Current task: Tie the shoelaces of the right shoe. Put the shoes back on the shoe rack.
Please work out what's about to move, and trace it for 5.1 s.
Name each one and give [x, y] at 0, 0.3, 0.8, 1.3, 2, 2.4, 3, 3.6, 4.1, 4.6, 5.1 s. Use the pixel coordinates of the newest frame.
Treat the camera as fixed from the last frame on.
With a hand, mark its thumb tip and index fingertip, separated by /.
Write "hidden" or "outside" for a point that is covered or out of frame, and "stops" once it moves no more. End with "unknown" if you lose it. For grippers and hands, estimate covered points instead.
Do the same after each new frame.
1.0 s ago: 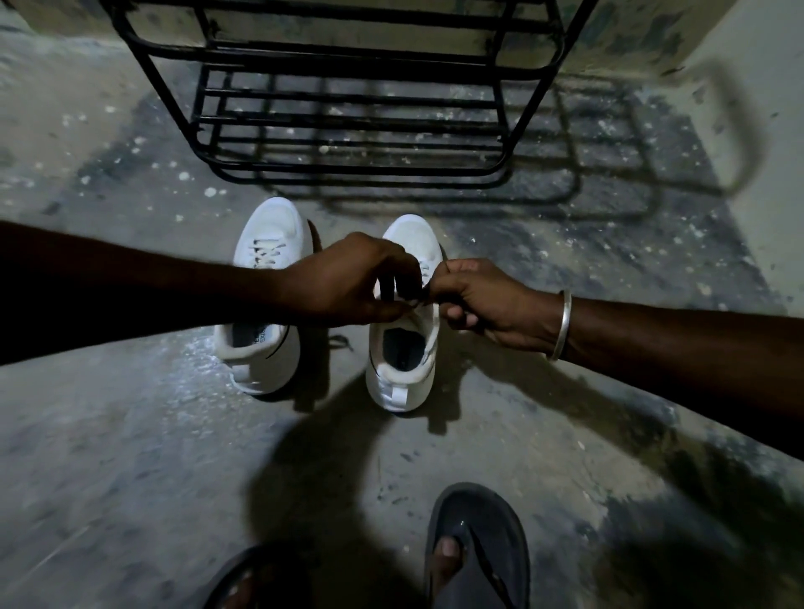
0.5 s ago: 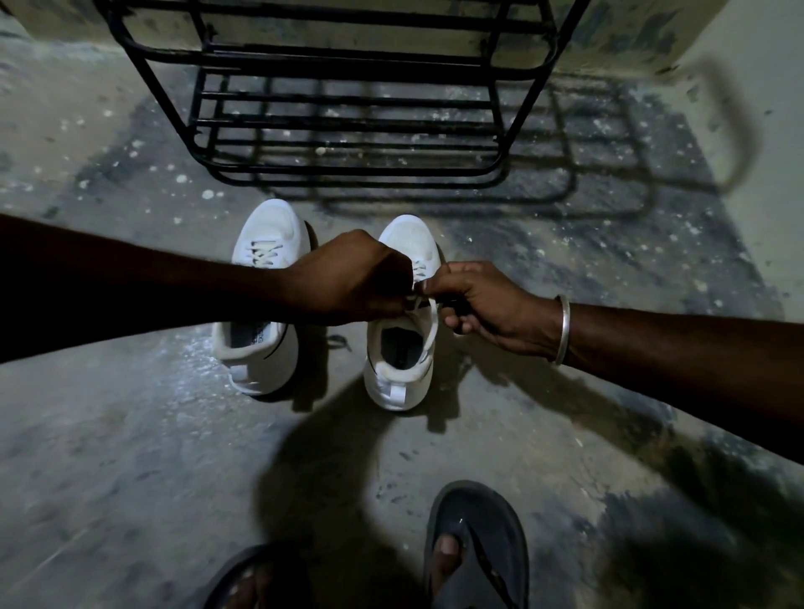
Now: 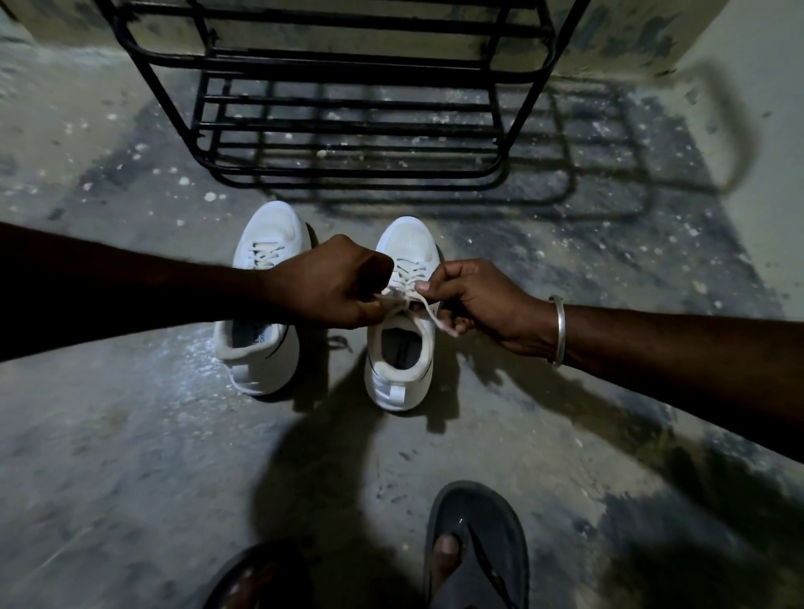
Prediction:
white sneaker: [403, 314] [403, 314] [403, 314] [403, 314] [403, 314] [403, 314] [384, 283] [374, 279] stops
white sneaker: [265, 299] [265, 299] [265, 299] [265, 299] [265, 299] [265, 299] [265, 299] [265, 299] [266, 295] [303, 274] [304, 276]
white shoelace: [408, 296] [405, 305] [404, 304] [402, 307] [402, 309] [404, 305] [387, 277] [375, 268] [373, 267] [378, 264] [378, 264]
left hand: [399, 302]/[366, 294] [379, 304]/[349, 297] [354, 309]/[337, 297] [355, 314]/[338, 308] [354, 313]/[347, 305] [339, 313]/[342, 288] [355, 322]/[356, 282] [300, 307]/[300, 242] [274, 333]/[257, 307] [314, 304]/[290, 283] [318, 309]/[298, 284]
right hand: [416, 289]/[427, 297] [425, 292]/[432, 306] [435, 297]/[441, 312] [436, 302]/[445, 314] [438, 307]/[446, 320] [402, 352]/[436, 308] [404, 313]/[411, 286] [376, 299]/[406, 256] [389, 306]/[400, 263] [381, 303]/[405, 253] [386, 305]/[392, 277]

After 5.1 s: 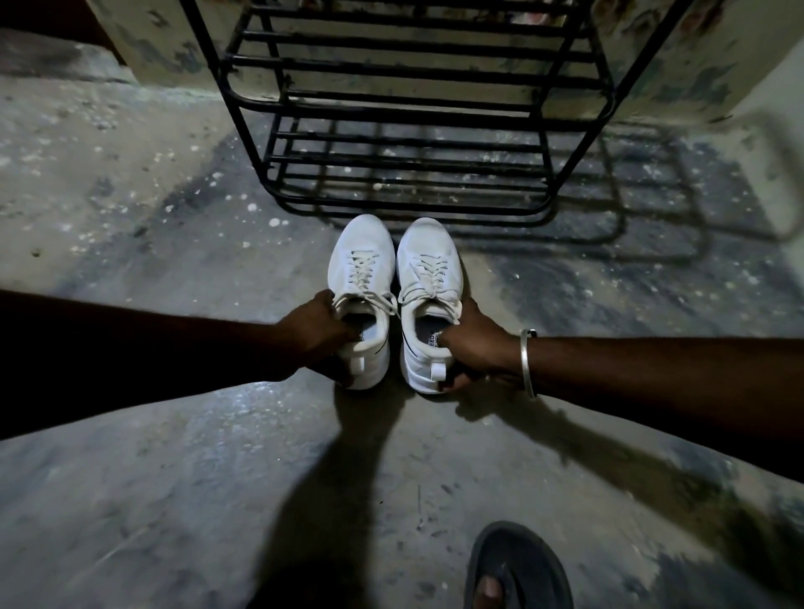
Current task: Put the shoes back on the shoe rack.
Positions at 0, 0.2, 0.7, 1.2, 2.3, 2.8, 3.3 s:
white sneaker: [430, 305] [428, 298] [462, 129] hidden hidden outside outside
white sneaker: [362, 301] [364, 293] [338, 79] hidden hidden outside outside
white shoelace: [431, 294] [427, 288] [466, 108] hidden hidden outside outside
left hand: [374, 334]/[354, 308] [384, 316]/[364, 304] [358, 94]/[339, 129] unknown
right hand: [437, 335]/[443, 307] [431, 327]/[433, 301] [484, 172]/[464, 156] unknown

